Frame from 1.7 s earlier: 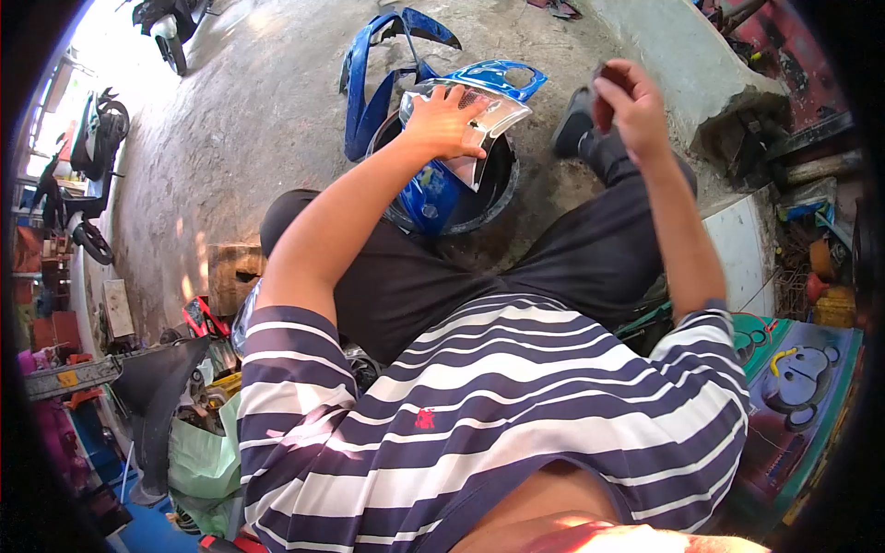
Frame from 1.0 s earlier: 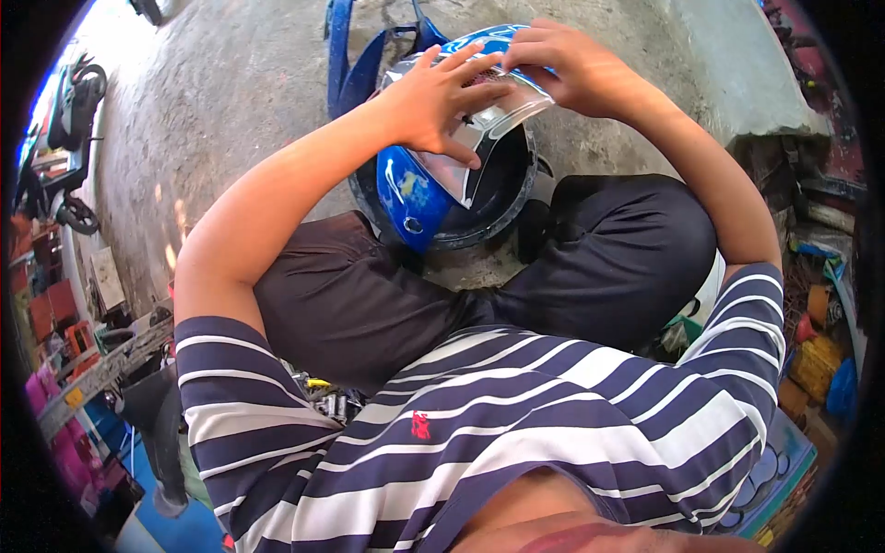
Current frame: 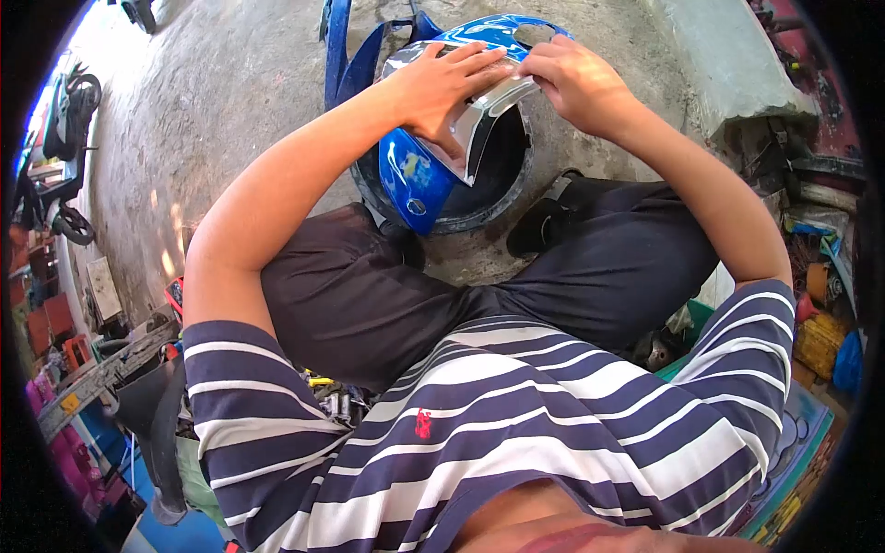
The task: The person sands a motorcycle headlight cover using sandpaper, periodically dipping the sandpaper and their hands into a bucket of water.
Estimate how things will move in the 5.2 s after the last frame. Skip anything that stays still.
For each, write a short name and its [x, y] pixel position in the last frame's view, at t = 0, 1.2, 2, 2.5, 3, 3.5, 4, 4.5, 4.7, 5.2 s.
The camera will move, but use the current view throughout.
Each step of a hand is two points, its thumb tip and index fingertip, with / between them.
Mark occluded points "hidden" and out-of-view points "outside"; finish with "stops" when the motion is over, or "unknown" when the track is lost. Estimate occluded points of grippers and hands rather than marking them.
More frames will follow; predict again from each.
silver headlight cover with blue fairing: [449, 111] [464, 99] [467, 104] stops
reddish-brown sandpaper piece: [526, 72] [549, 96] [556, 106] [542, 106] [547, 96] [556, 97] [551, 97] stops
left hand: [452, 154]/[510, 69] [503, 112]/[537, 84] [481, 106]/[526, 83] stops
right hand: [540, 79]/[525, 69] [532, 122]/[525, 108] [526, 128]/[517, 116] [518, 132]/[509, 121] [546, 114]/[538, 99] [557, 106]/[553, 92] [553, 111]/[547, 98] [546, 113]/[540, 102] [535, 118]/[525, 106] [544, 111]/[540, 95]

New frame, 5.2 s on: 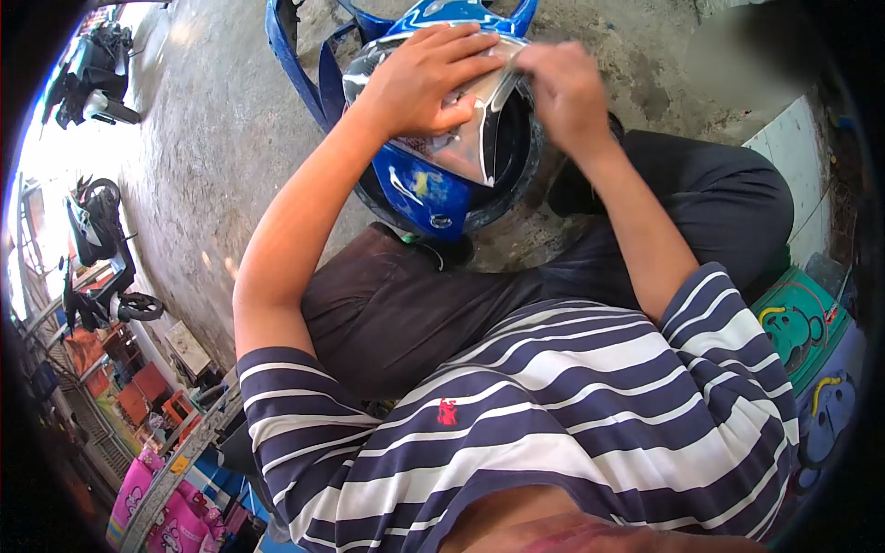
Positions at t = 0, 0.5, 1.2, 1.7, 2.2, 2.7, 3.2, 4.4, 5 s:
reddish-brown sandpaper piece: [527, 58] [546, 49] [534, 59] [533, 57] [535, 56] [549, 44] [546, 45] [547, 47] [540, 53]
right hand: [533, 74]/[518, 59] [551, 58]/[540, 43] [541, 73]/[527, 61] [539, 77]/[524, 64] [540, 74]/[523, 60] [552, 66]/[536, 48] [547, 70]/[531, 54] [547, 70]/[528, 54] [539, 80]/[519, 62]

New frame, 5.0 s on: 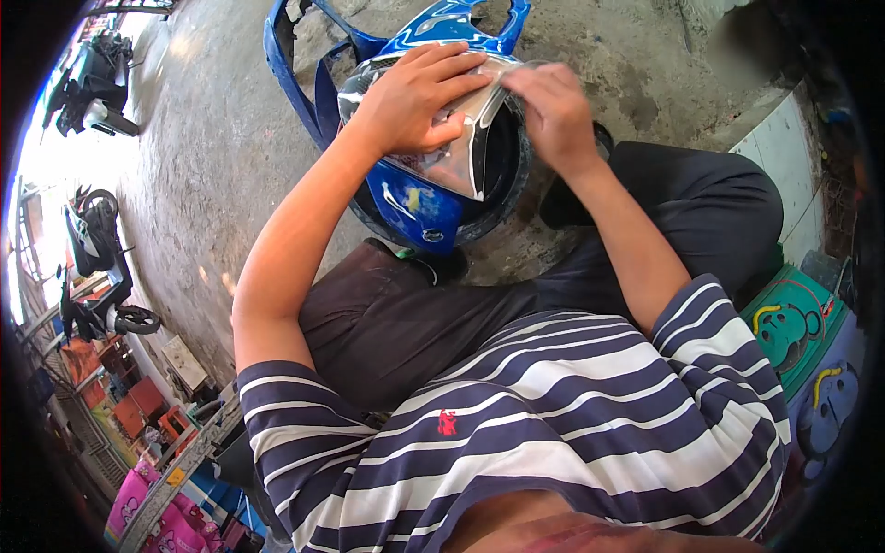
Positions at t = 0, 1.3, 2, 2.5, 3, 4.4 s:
reddish-brown sandpaper piece: [524, 69] [528, 69] [523, 78] [515, 81] [509, 82] [518, 79]
right hand: [524, 96]/[504, 79] [531, 85]/[524, 69] [520, 89]/[516, 77] [513, 93]/[509, 84] [503, 93]/[503, 84] [512, 87]/[512, 80]

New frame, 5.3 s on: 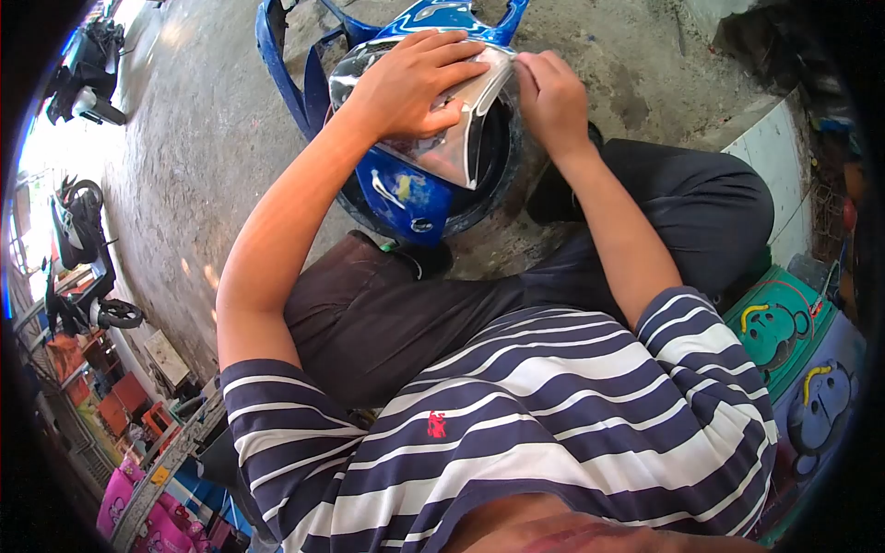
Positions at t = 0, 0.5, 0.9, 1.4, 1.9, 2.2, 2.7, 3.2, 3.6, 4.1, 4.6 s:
silver headlight cover with blue fairing: [426, 106] [425, 108] [426, 108] [428, 107] [424, 107] [424, 108] [424, 109] [423, 109] [425, 108] [421, 109] [400, 103]
reddish-brown sandpaper piece: [521, 61] [512, 77] [521, 66] [526, 61] [514, 71] [519, 68] [511, 72] [507, 79] [522, 64] [538, 93] [518, 89]
left hand: [449, 99]/[484, 64] [454, 97]/[488, 63] [452, 99]/[487, 64] [456, 100]/[490, 66] [449, 98]/[483, 64] [448, 99]/[482, 63] [449, 99]/[483, 65] [451, 100]/[483, 65] [453, 100]/[486, 64] [432, 98]/[455, 52] [390, 94]/[403, 41]
right hand: [517, 66]/[517, 58] [510, 87]/[506, 76] [517, 76]/[513, 65] [523, 77]/[517, 65] [514, 78]/[512, 69] [520, 75]/[516, 64] [515, 85]/[505, 72] [508, 93]/[499, 79] [522, 73]/[518, 60] [556, 59]/[554, 54] [507, 81]/[511, 60]

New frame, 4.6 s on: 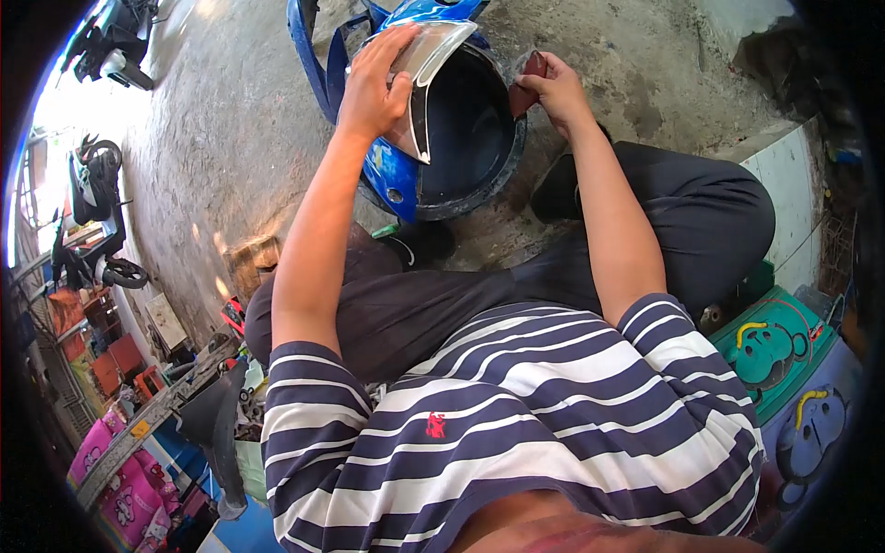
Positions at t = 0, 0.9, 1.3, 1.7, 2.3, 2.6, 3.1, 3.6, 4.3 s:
reddish-brown sandpaper piece: [527, 83] [527, 64] [527, 65] [523, 64] [524, 61] [521, 57] [515, 55] [514, 62] [517, 68]
left hand: [400, 74]/[415, 27] [390, 71]/[383, 42] [390, 69]/[379, 41] [390, 69]/[379, 42] [389, 68]/[379, 43] [391, 68]/[379, 43] [421, 100]/[374, 43] [419, 95]/[372, 48] [417, 97]/[376, 56]
right hand: [516, 74]/[523, 56] [523, 53]/[534, 37] [513, 66]/[528, 46] [512, 69]/[523, 48] [507, 69]/[522, 37] [504, 67]/[521, 37] [499, 62]/[508, 45] [511, 58]/[510, 48] [508, 73]/[514, 58]

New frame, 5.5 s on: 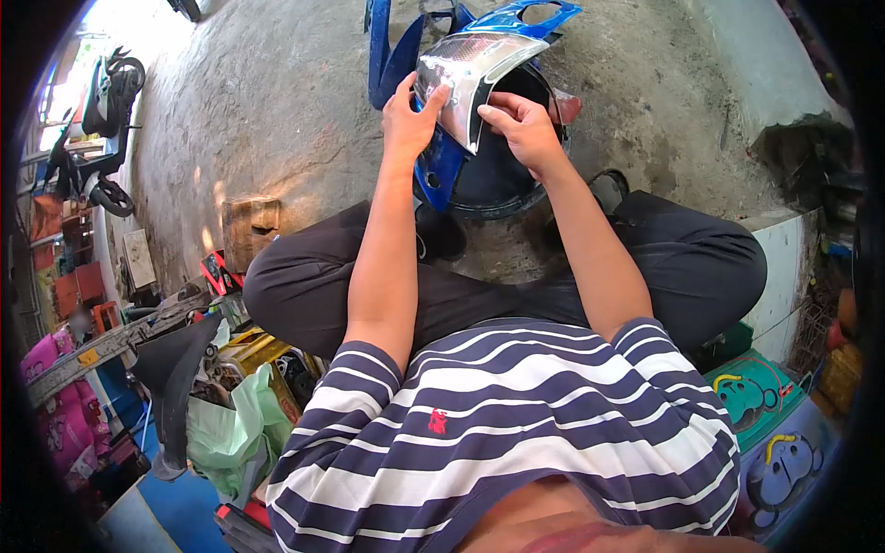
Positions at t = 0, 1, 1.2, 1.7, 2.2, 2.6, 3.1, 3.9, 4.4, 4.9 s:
silver headlight cover with blue fairing: [463, 76] [440, 76] [439, 73] [438, 72] [433, 70] stops
left hand: [445, 88]/[414, 76] [437, 116]/[401, 66] [440, 111]/[401, 63] [433, 106]/[417, 73] [440, 111]/[415, 69] [436, 112]/[414, 68] [437, 110]/[412, 68] [443, 110]/[415, 67] [448, 114]/[419, 70] [440, 114]/[419, 75]
right hand: [479, 106]/[475, 96] [476, 122]/[465, 113] [477, 120]/[470, 112] [499, 142]/[501, 142] [485, 137]/[483, 155] [480, 44]/[481, 70] [523, 50]/[525, 60] [494, 124]/[497, 147] [437, 35]/[439, 55] [506, 144]/[511, 145]

